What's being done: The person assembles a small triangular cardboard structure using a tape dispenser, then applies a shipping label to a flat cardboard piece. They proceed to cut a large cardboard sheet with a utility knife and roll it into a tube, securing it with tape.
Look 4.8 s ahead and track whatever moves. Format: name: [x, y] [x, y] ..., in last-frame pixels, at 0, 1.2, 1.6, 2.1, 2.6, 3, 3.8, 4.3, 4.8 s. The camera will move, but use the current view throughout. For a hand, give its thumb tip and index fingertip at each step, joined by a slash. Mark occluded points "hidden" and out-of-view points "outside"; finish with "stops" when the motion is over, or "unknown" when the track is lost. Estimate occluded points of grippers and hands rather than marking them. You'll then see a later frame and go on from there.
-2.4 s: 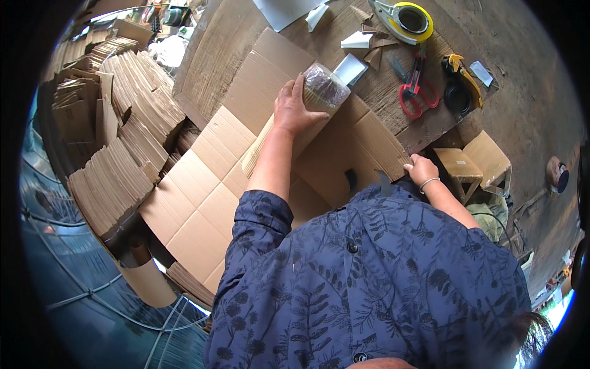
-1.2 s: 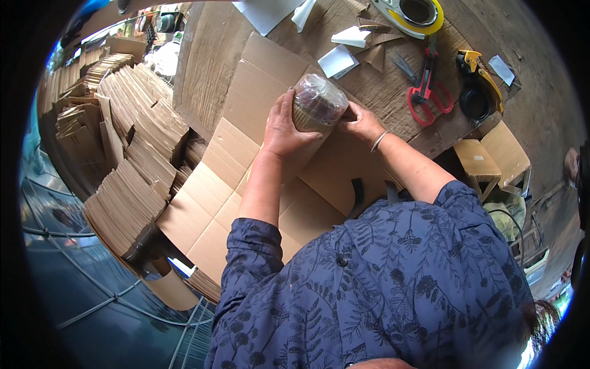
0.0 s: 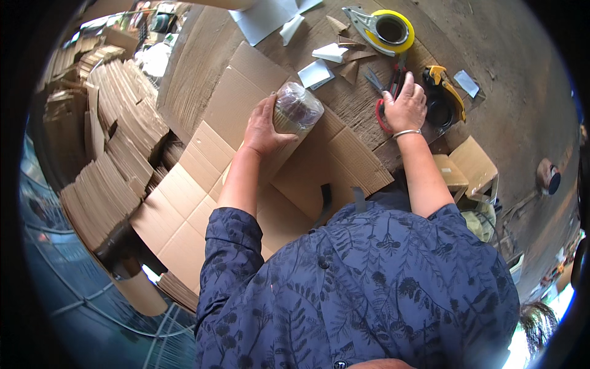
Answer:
ribbed cardboard tube with plastic-wrapped end: [288, 125] [268, 142] [272, 140] [274, 140] [272, 143] [271, 144] [271, 145] [269, 143] [265, 152]
red and black utility knife: [397, 81] [265, 130] [270, 127] [269, 126] [266, 130] [266, 131] [263, 132] [264, 133] [260, 143]
left hand: [294, 138]/[274, 94] [266, 177]/[257, 174] [263, 174]/[256, 174] [258, 166]/[256, 169] [257, 169]/[256, 170] [257, 169]/[256, 170] [258, 170]/[256, 169] [261, 169]/[257, 168] [256, 167]/[251, 167]
right hand: [384, 95]/[407, 74] [272, 135]/[274, 119] [278, 133]/[278, 117] [278, 133]/[279, 116] [276, 137]/[277, 120] [275, 138]/[277, 122] [275, 140]/[276, 124] [277, 140]/[275, 125] [273, 147]/[269, 136]

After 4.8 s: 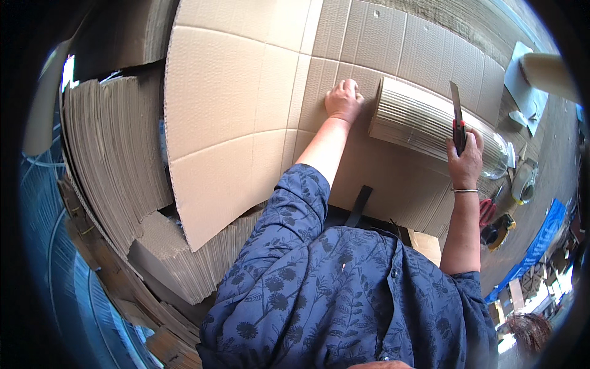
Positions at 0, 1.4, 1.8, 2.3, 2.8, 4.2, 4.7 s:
ribbed cardboard tube with plastic-wrapped end: [431, 125] [430, 122] [432, 119] [429, 124] [427, 128] [421, 131] [427, 122]
red and black utility knife: [458, 129] [456, 128] [455, 123] [452, 131] [449, 135] [470, 208] [469, 209]
left hand: [357, 94]/[353, 87] [346, 126]/[340, 109] [327, 204]/[321, 188] [355, 74]/[349, 64] [358, 55]/[351, 41] [338, 86]/[324, 72] [353, 98]/[359, 79]
right hand: [450, 140]/[462, 134] [448, 137]/[460, 131] [446, 134]/[460, 128] [445, 140]/[458, 135] [444, 144]/[456, 139] [461, 202]/[465, 206] [462, 206]/[464, 203]

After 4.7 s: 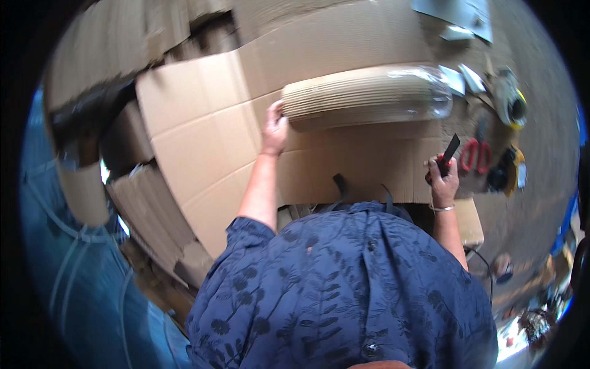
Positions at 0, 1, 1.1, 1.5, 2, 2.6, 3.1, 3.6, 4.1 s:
ribbed cardboard tube with plastic-wrapped end: [367, 98] [384, 127] [386, 134] [389, 112] [363, 65] [340, 52] stops
red and black utility knife: [444, 161] [342, 187] [336, 194] [365, 216] [372, 200] [348, 149] [322, 91] [313, 47] [312, 44]
left hand: [284, 118]/[280, 102] [341, 183]/[333, 164] [350, 183]/[341, 162] [348, 158]/[338, 138] [289, 45]/[289, 40] [304, 165]/[289, 156] [309, 167]/[293, 153] [313, 167]/[298, 153] [313, 167]/[298, 154]
right hand: [433, 161]/[436, 157] [332, 177]/[332, 171] [327, 186]/[328, 180] [357, 209]/[359, 201] [365, 198]/[368, 186] [336, 139]/[331, 120] [306, 80]/[301, 61] [296, 39]/[288, 17] [293, 34]/[287, 20]

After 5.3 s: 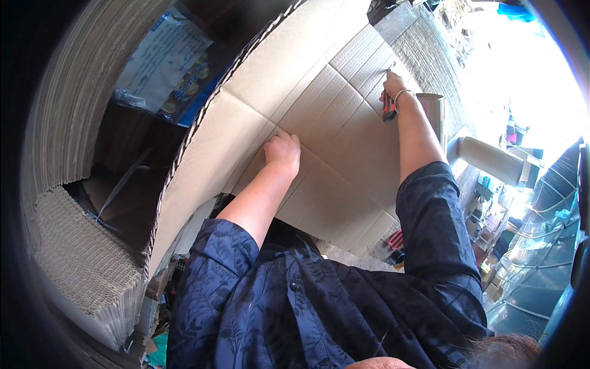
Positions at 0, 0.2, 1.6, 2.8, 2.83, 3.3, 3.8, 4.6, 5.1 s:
red and black utility knife: [388, 100] [381, 104] [336, 168] [280, 235] [280, 235] [286, 255] [325, 213] [341, 205] [340, 184]
creased flat cardboard sheet: [304, 125] [304, 125] [304, 125] [304, 125] [304, 125] [304, 125] [308, 155] [367, 170] [367, 170]
large creased cardboard panel: hidden hidden hidden hidden hidden hidden hidden [237, 89] [239, 119]
left hand: [287, 153]/[285, 144] [287, 148]/[286, 143] [269, 167]/[268, 156] [270, 167]/[270, 148] [270, 168]/[270, 148] [273, 188]/[262, 184] [257, 187]/[261, 186] [214, 202]/[207, 191] [220, 273]/[200, 252]
right hand: [386, 84]/[382, 78] [381, 91]/[377, 82] [346, 145]/[351, 121] [283, 215]/[296, 193] [283, 215]/[295, 193] [285, 238]/[296, 220] [313, 194]/[338, 185] [324, 184]/[344, 175] [325, 174]/[341, 159]

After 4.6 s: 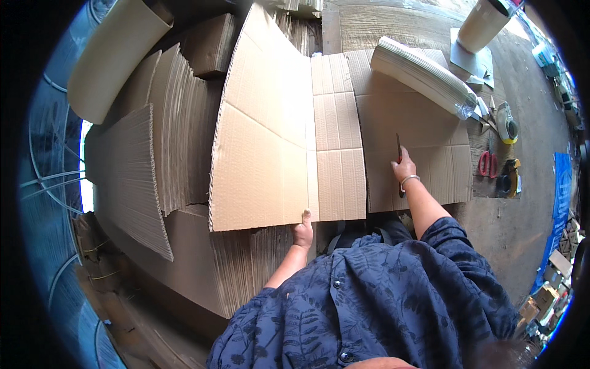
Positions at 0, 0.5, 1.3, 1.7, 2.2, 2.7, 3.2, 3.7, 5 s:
ribbed cardboard tube with plastic-wrapped end: [425, 77] [425, 77] [425, 77] [425, 77] [425, 77] [425, 77] [425, 77] [403, 87] [461, 53]
red and black utility knife: [400, 164] [394, 152] [392, 145] [426, 169] [437, 201] [466, 176] [484, 147] stops
large creased cardboard panel: [286, 138] [279, 143] [202, 146] [156, 185] [137, 209] [128, 197] stops
left hand: [307, 208]/[304, 208] [301, 230]/[291, 226] [136, 264]/[139, 249] [170, 319]/[169, 299] [184, 288]/[178, 286] [159, 285]/[144, 291] [398, 154]/[399, 135] [358, 67]/[348, 62] [480, 70]/[481, 61]
right hand: [391, 163]/[402, 147] [388, 156]/[392, 138] [383, 154]/[387, 134] [413, 167]/[416, 161] [425, 183]/[430, 184] [459, 166]/[465, 160] [470, 151]/[477, 138] [498, 44]/[502, 30] [498, 24]/[499, 22]

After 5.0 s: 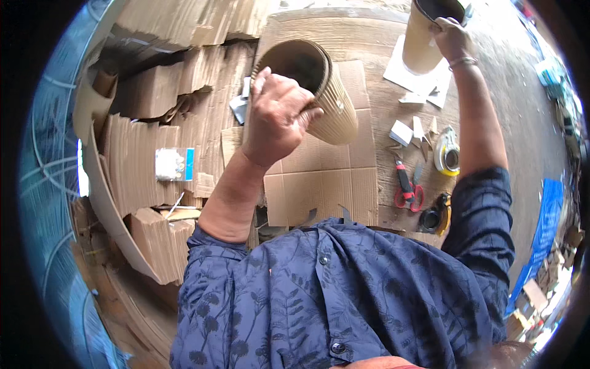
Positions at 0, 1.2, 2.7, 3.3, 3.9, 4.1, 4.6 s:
ribbed cardboard tube with plastic-wrapped end: [312, 90] [270, 115] [411, 56] [414, 45] stops
cardboard tube with white label: [430, 33] [335, 119] [356, 169] [288, 157] [309, 151] [313, 149] [312, 147]
left hand: [318, 112]/[311, 104] [291, 143]/[284, 129] [402, 30]/[405, 12] [234, 146]/[238, 142] [253, 162]/[262, 160] [261, 163]/[270, 161] [256, 166]/[263, 165]
right hand: [432, 25]/[437, 22] [337, 154]/[340, 155] [353, 211]/[349, 201] [357, 157]/[365, 145] [356, 138]/[362, 132] [372, 132]/[373, 128] [407, 128]/[409, 128]

